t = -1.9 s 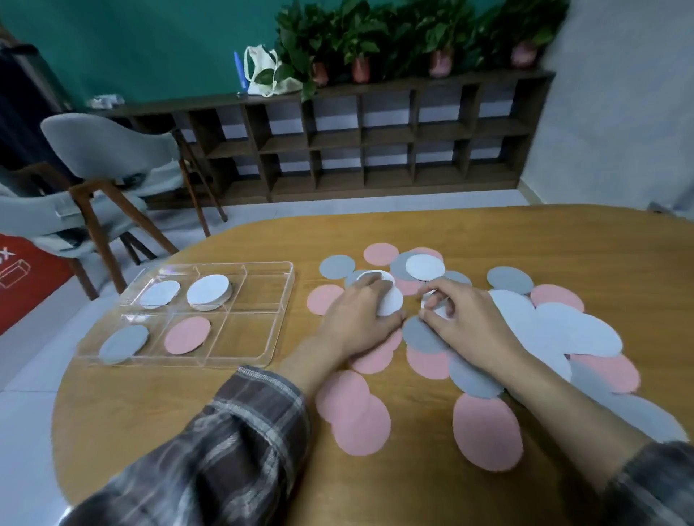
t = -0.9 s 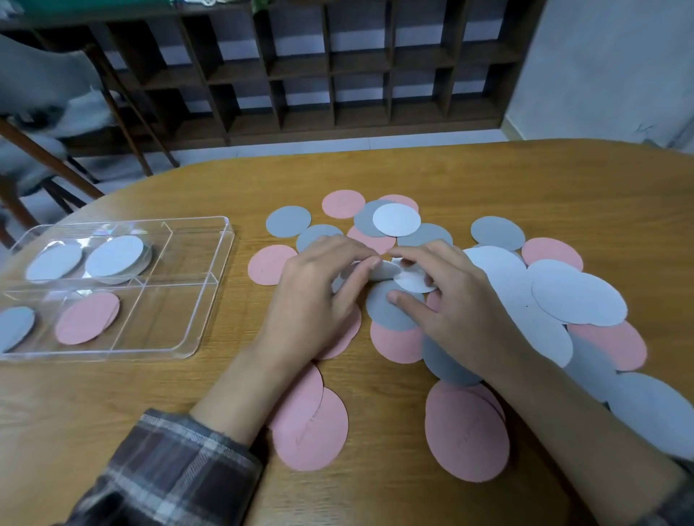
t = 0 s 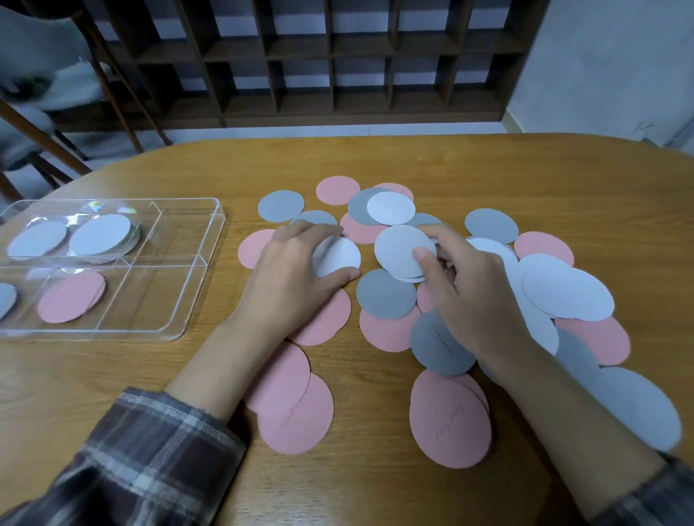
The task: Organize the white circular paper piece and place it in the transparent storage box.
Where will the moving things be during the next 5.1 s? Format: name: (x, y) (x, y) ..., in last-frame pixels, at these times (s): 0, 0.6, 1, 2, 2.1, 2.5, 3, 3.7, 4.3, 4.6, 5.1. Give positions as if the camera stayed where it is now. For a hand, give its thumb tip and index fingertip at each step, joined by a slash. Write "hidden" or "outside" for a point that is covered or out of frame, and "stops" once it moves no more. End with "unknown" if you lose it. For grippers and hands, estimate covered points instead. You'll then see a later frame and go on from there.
stack of white paper circles: (404, 251) (398, 253) (388, 258) (476, 245) (475, 246) (466, 248) (444, 259) (468, 246) (470, 244) (476, 239) (455, 247)
white paper circle: (336, 257) (339, 263) (387, 257) hidden hidden hidden hidden hidden hidden hidden hidden
white paper circle: (410, 277) hidden hidden (424, 267) (422, 269) (424, 262) (451, 265) hidden hidden hidden hidden
white paper circle: (390, 207) (390, 207) (390, 207) (390, 207) (390, 207) (390, 207) (390, 207) (388, 215) (379, 219) (403, 232) (447, 249)
left hand: (356, 273)/(341, 231) (329, 245)/(333, 246) (358, 250)/(361, 241) (430, 283)/(416, 257) (426, 281)/(411, 265) (400, 239)/(398, 248) (418, 252)/(405, 254) (398, 246)/(388, 218) (376, 225)/(380, 227) (389, 209)/(391, 216) (424, 236)/(429, 225)
right hand: (425, 246)/(413, 237) (424, 248)/(402, 227) (425, 245)/(397, 234) (493, 242)/(479, 236) (491, 244)/(478, 238) (485, 246)/(468, 237) (461, 253)/(441, 234) (486, 241)/(470, 227) (486, 241)/(473, 223) (494, 238)/(484, 210) (491, 236)/(464, 211)

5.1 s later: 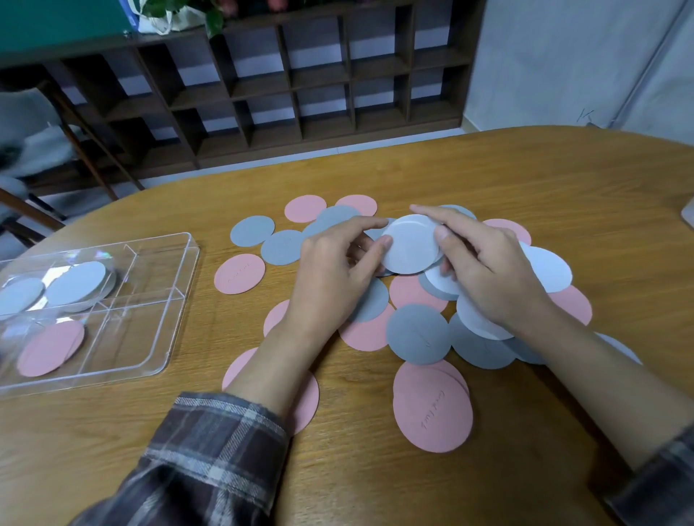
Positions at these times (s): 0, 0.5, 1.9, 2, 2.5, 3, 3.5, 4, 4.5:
stack of white paper circles: (413, 242) (435, 238) (499, 246) (498, 247) (482, 257) (515, 234) (506, 239) (498, 247) (491, 255)
white paper circle: hidden hidden (467, 284) (467, 284) (467, 284) (459, 267) (467, 265) (482, 269) (498, 257)
left hand: (383, 236)/(387, 226) (396, 244)/(392, 234) (451, 247)/(456, 250) (452, 251)/(453, 245) (456, 251)/(444, 250) (472, 286)/(435, 280) (458, 253)/(446, 267) (451, 244)/(455, 252) (464, 250)/(451, 256)
right hand: (444, 226)/(416, 207) (453, 235)/(436, 228) (521, 240)/(495, 222) (521, 239)/(493, 222) (495, 261)/(480, 231) (530, 233)/(517, 219) (522, 238)/(507, 225) (513, 244)/(499, 214) (501, 256)/(484, 232)

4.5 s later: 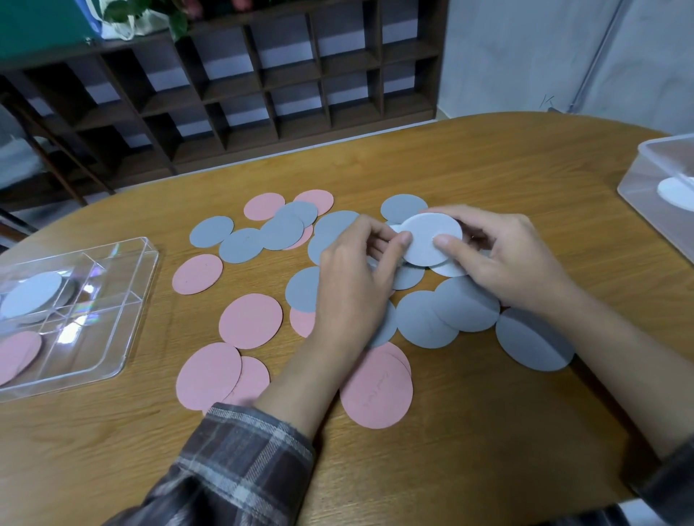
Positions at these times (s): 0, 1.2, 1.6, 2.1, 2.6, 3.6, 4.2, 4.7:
stack of white paper circles: (429, 239) (438, 227) (425, 242) (430, 243) (448, 224) (425, 239) (466, 205) (475, 202)
white paper circle: hidden hidden hidden hidden (395, 244) (421, 247) hidden hidden
left hand: (403, 235)/(392, 242) (394, 237)/(397, 246) (400, 243)/(399, 233) (400, 239)/(391, 225) (397, 245)/(391, 254) (396, 240)/(395, 225) (425, 257)/(417, 237) (456, 272)/(450, 245)
right hand: (440, 239)/(424, 217) (455, 225)/(434, 195) (445, 230)/(423, 212) (442, 242)/(428, 226) (459, 221)/(448, 205) (443, 231)/(423, 204) (481, 206)/(468, 188) (488, 202)/(480, 185)

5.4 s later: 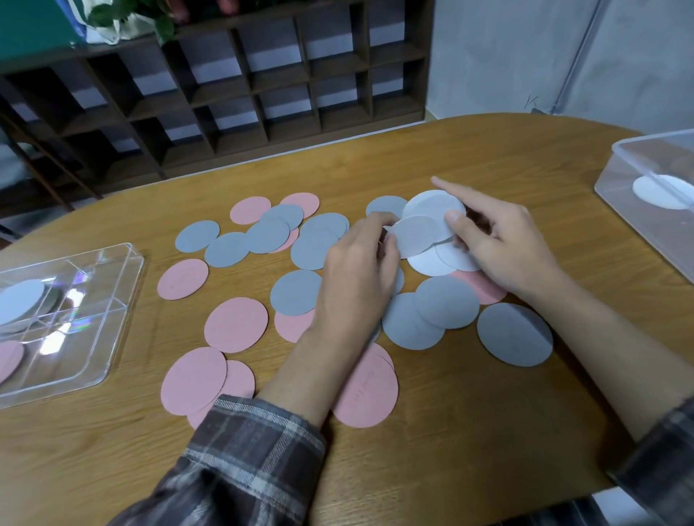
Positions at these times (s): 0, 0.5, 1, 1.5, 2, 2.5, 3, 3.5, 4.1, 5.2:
stack of white paper circles: (434, 214) (418, 231) (469, 196) (458, 202) (450, 207) (436, 214) (422, 230) (443, 213) (439, 216) (417, 232)
white paper circle: (460, 255) (460, 255) (460, 255) (437, 250) (435, 251) (424, 236) (421, 236) hidden hidden hidden
white paper circle: (432, 259) (432, 259) (434, 258) (413, 266) (413, 267) (413, 267) (413, 267) (408, 260) (405, 257) (417, 238)
left hand: (387, 235)/(392, 225) (396, 233)/(389, 222) (438, 273)/(438, 250) (441, 272)/(407, 257) (425, 243)/(420, 250) (399, 237)/(404, 222) (400, 232)/(394, 222) (414, 260)/(401, 240) (396, 243)/(404, 230) (393, 229)/(392, 226)
right hand: (450, 212)/(435, 176) (430, 229)/(420, 189) (480, 198)/(473, 177) (470, 204)/(463, 182) (461, 209)/(454, 167) (452, 215)/(432, 179) (434, 228)/(423, 187) (455, 210)/(445, 194) (454, 211)/(444, 174) (429, 233)/(419, 194)

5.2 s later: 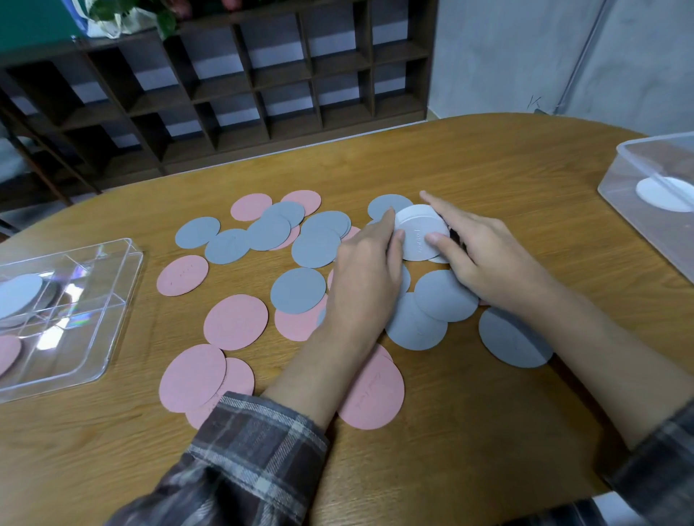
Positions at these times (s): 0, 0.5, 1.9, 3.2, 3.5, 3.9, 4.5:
stack of white paper circles: (420, 231) (460, 200) (444, 204) (425, 235) (421, 243) (329, 268) (22, 300)
white paper circle: (439, 257) (446, 244) (432, 233) (432, 242) hidden hidden hidden
left hand: (395, 228)/(394, 224) (423, 266)/(435, 242) (405, 226)/(405, 225) (409, 240)/(403, 221) (404, 251)/(394, 235) (310, 282)/(298, 263) outside
right hand: (432, 232)/(422, 193) (474, 203)/(467, 183) (458, 211)/(444, 175) (441, 242)/(428, 222) (437, 249)/(430, 224) (350, 273)/(346, 245) (36, 293)/(33, 261)

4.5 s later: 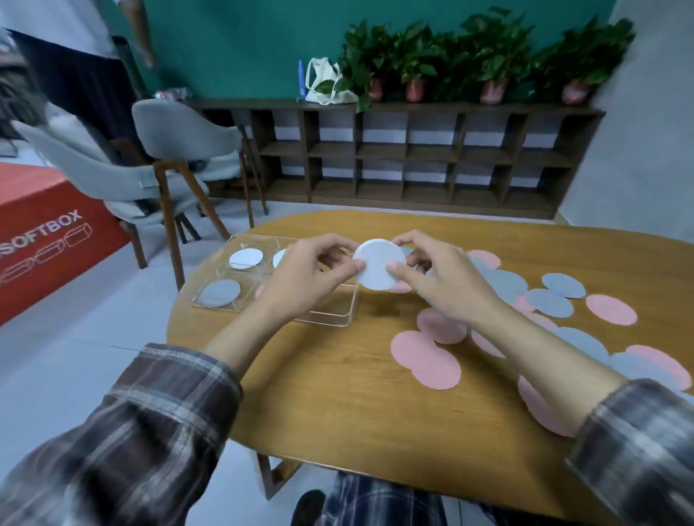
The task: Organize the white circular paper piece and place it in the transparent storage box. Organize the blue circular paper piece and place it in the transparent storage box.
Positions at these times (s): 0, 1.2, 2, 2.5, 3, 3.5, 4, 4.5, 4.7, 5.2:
stack of white paper circles: (380, 265) (241, 245) (248, 252) stops
blue paper circle: (491, 320) (491, 320) (491, 320) (491, 320) (491, 320) (491, 316) (503, 304) (509, 296) stops
blue paper circle: (427, 272) (427, 272) (427, 272) (427, 272) (427, 272) (427, 272) (427, 272) (427, 272) (430, 273) (437, 285)
left hand: (362, 264)/(360, 253) (229, 241)/(227, 248) (264, 243)/(262, 237) (377, 256)/(378, 244) (461, 306)/(457, 293) (504, 327)/(486, 310) (496, 296)/(489, 303) (463, 290)/(447, 273) (457, 296)/(444, 279) (446, 286)/(447, 278)
right hand: (391, 263)/(390, 247) (252, 239)/(257, 237) (279, 234)/(282, 220) (413, 251)/(415, 231) (498, 297)/(495, 274) (536, 314)/(519, 284) (509, 310)/(508, 305) (526, 294)/(520, 290) stops

